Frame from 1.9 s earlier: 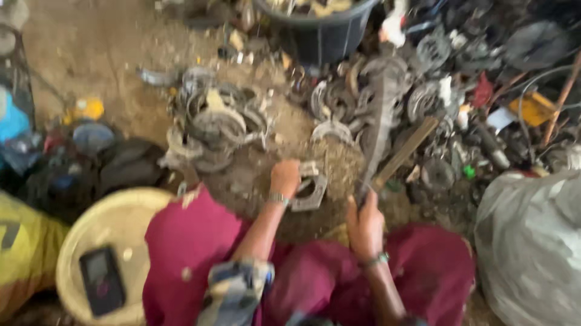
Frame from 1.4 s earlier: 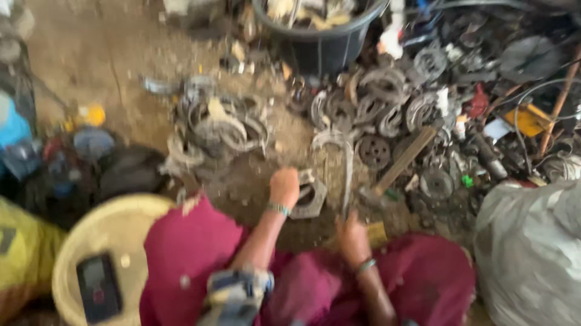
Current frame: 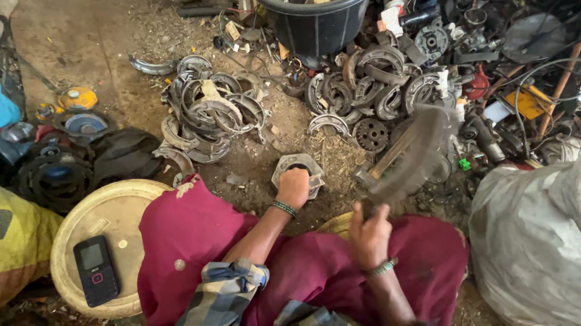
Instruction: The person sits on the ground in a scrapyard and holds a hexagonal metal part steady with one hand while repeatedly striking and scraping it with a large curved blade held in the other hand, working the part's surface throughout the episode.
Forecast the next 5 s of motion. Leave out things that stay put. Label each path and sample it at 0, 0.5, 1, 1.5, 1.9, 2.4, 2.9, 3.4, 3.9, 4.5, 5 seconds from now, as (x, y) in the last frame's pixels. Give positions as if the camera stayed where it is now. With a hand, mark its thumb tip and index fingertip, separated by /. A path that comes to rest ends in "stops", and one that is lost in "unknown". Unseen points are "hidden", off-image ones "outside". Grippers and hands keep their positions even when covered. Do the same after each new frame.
large curved blade: (413, 158) (358, 137) (340, 137) (408, 129) (360, 116) (337, 136) (325, 160) (322, 156) (388, 136) (382, 129) (426, 122)
small pale metal brake shoe piece: (314, 183) (306, 161) (304, 156) (307, 156) (307, 156) (310, 157) (304, 157) (308, 155) stops
left hand: (304, 179)/(303, 182) (294, 162)/(294, 165) (291, 156)/(292, 161) (295, 155)/(296, 160) (296, 158)/(297, 159) (297, 156)/(297, 160) (293, 154)/(294, 158) (295, 158)/(296, 160) stops
right hand: (355, 209)/(365, 207) (343, 199)/(354, 193) (331, 196)/(343, 188) (344, 186)/(355, 180) (338, 185)/(349, 178) (333, 189)/(344, 183) (331, 194)/(342, 183) (323, 195)/(333, 188) (339, 189)/(347, 183) (339, 188)/(351, 185) (351, 186)/(364, 180)

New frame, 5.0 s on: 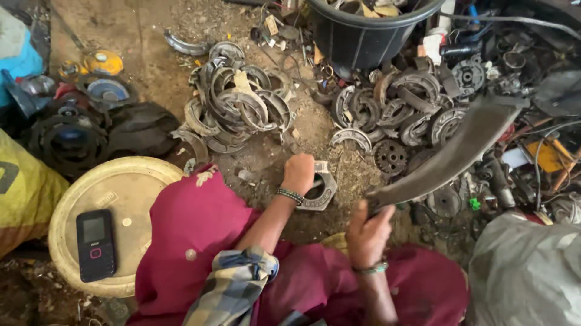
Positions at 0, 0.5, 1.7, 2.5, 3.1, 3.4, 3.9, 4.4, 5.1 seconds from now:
large curved blade: (449, 158) (420, 146) (319, 178) (328, 168) (366, 179) (326, 179) (323, 179) (319, 178) (349, 164)
small pale metal brake shoe piece: (320, 167) (318, 167) (304, 163) (303, 164) (313, 169) (311, 169) (313, 169) (310, 167) (310, 165)
left hand: (309, 164)/(308, 168) (307, 164)/(305, 168) (307, 168)/(301, 159) (298, 146)/(287, 163) (309, 152)/(298, 167) (309, 154)/(299, 170) (311, 153)/(300, 169) (308, 149)/(298, 165) (305, 148)/(297, 163)
right hand: (361, 205)/(374, 202) (361, 211)/(373, 205) (309, 217)/(315, 216) (311, 219)/(321, 210) (328, 226)/(340, 219) (312, 219)/(323, 213) (311, 219)/(322, 215) (308, 221)/(320, 217) (328, 223)/(336, 224)

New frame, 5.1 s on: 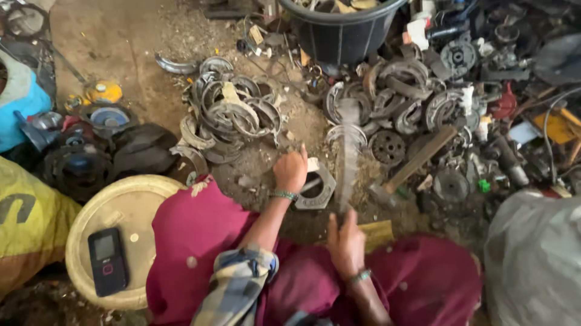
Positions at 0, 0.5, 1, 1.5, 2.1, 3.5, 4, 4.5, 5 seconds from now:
large curved blade: (349, 158) (365, 154) (356, 160) (341, 156) (404, 144) (335, 166) (325, 170) (330, 170) (334, 170)
right hand: (334, 220)/(343, 220) (341, 219)/(350, 217) (339, 220)/(348, 220) (334, 216)/(343, 213) (359, 216)/(368, 208) (334, 218)/(345, 206) (327, 216)/(336, 208) (331, 215)/(341, 213) (335, 218)/(348, 208)

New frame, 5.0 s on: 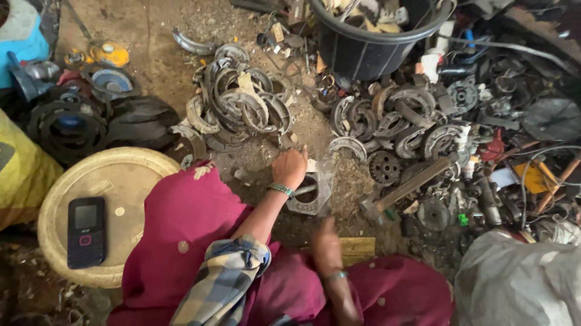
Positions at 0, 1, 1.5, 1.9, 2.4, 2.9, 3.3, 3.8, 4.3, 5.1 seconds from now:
large curved blade: (325, 181) (401, 190) (430, 225) (417, 177) (385, 163) (356, 161) (321, 178) (317, 172) (334, 177) (386, 156)
right hand: (318, 228)/(332, 221) (337, 219)/(349, 219) (339, 223)/(359, 217) (345, 224)/(354, 222) (335, 223)/(347, 220) (328, 221)/(337, 221) (315, 225)/(328, 213) (317, 217)/(326, 215) (319, 220)/(334, 212) (341, 219)/(352, 218)

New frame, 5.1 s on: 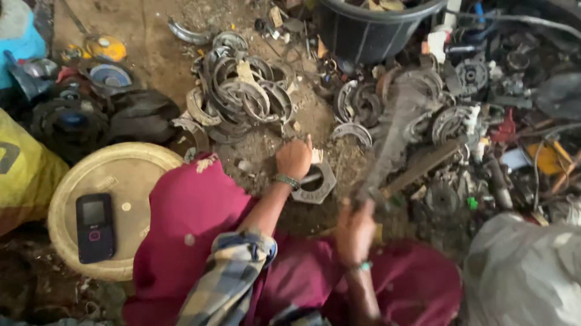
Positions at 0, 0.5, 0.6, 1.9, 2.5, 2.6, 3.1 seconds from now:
large curved blade: (392, 140) (365, 150) (404, 142) (385, 147) (363, 147) (326, 163) (322, 157)
right hand: (348, 206)/(358, 205) (338, 204)/(357, 196) (350, 203)/(365, 200) (338, 198)/(355, 192) (335, 202)/(349, 192) (320, 203)/(335, 189) (319, 199)/(330, 198)

